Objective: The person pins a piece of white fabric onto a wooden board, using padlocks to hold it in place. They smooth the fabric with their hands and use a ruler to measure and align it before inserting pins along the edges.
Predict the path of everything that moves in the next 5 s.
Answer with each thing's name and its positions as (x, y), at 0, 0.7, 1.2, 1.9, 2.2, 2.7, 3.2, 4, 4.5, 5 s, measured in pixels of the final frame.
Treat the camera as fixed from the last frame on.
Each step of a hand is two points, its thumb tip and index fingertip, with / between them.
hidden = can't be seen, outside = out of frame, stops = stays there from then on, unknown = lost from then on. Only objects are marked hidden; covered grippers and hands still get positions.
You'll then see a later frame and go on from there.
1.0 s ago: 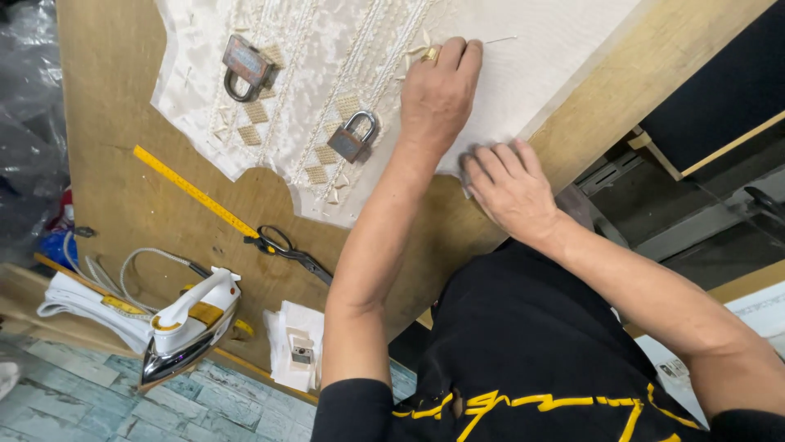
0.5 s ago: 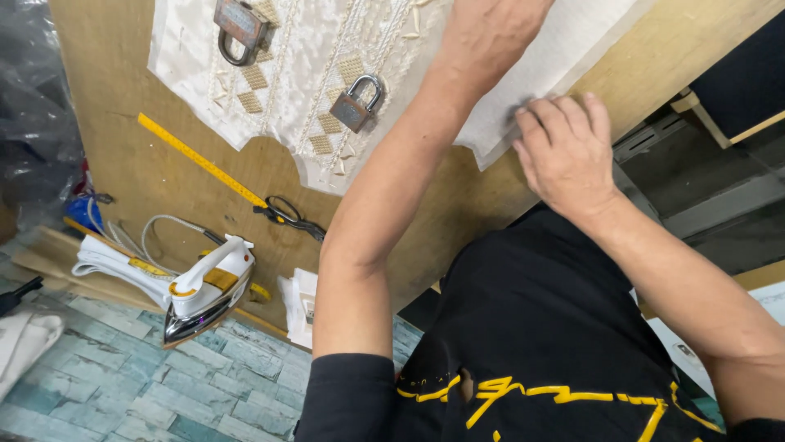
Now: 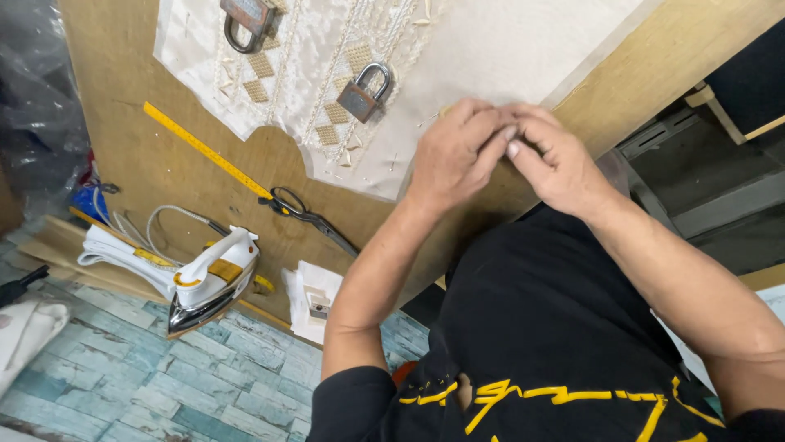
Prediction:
white embroidered fabric: (368, 37) (367, 41) (365, 41) (363, 39) (374, 15) (374, 15) outside (374, 26) stops
thin metal pin: hidden hidden hidden hidden outside (498, 21) (507, 66) hidden hidden hidden
left hand: (510, 132)/(511, 122) (448, 121)/(444, 118) (446, 117)/(442, 114) (457, 117)/(457, 112) (459, 70)/(458, 60) outside (501, 72)/(504, 62) (512, 110)/(505, 119) stops
right hand: (504, 145)/(496, 139) (476, 154)/(478, 123) (476, 150)/(478, 122) (478, 145)/(482, 116) (474, 145)/(475, 115) (483, 131)/(478, 109) (527, 108)/(528, 71) (541, 107)/(537, 79) (539, 101)/(535, 72) (539, 100)/(535, 71)

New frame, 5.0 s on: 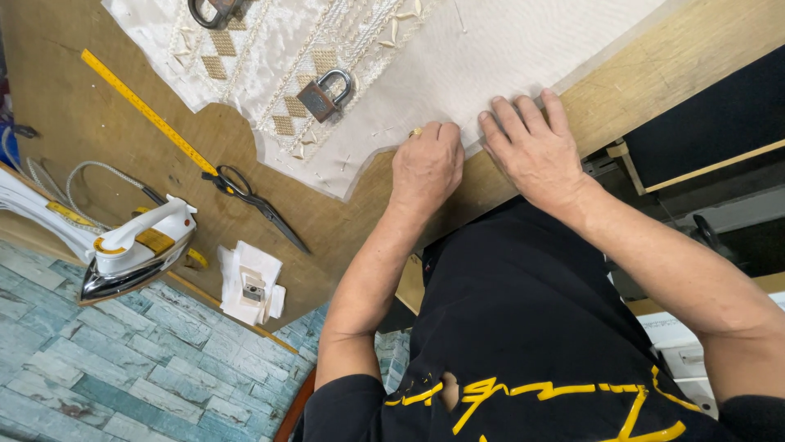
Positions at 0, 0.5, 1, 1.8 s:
left hand: (455, 142)/(450, 147) (456, 139)/(456, 138) (460, 137)/(456, 143) (459, 105)/(453, 112)

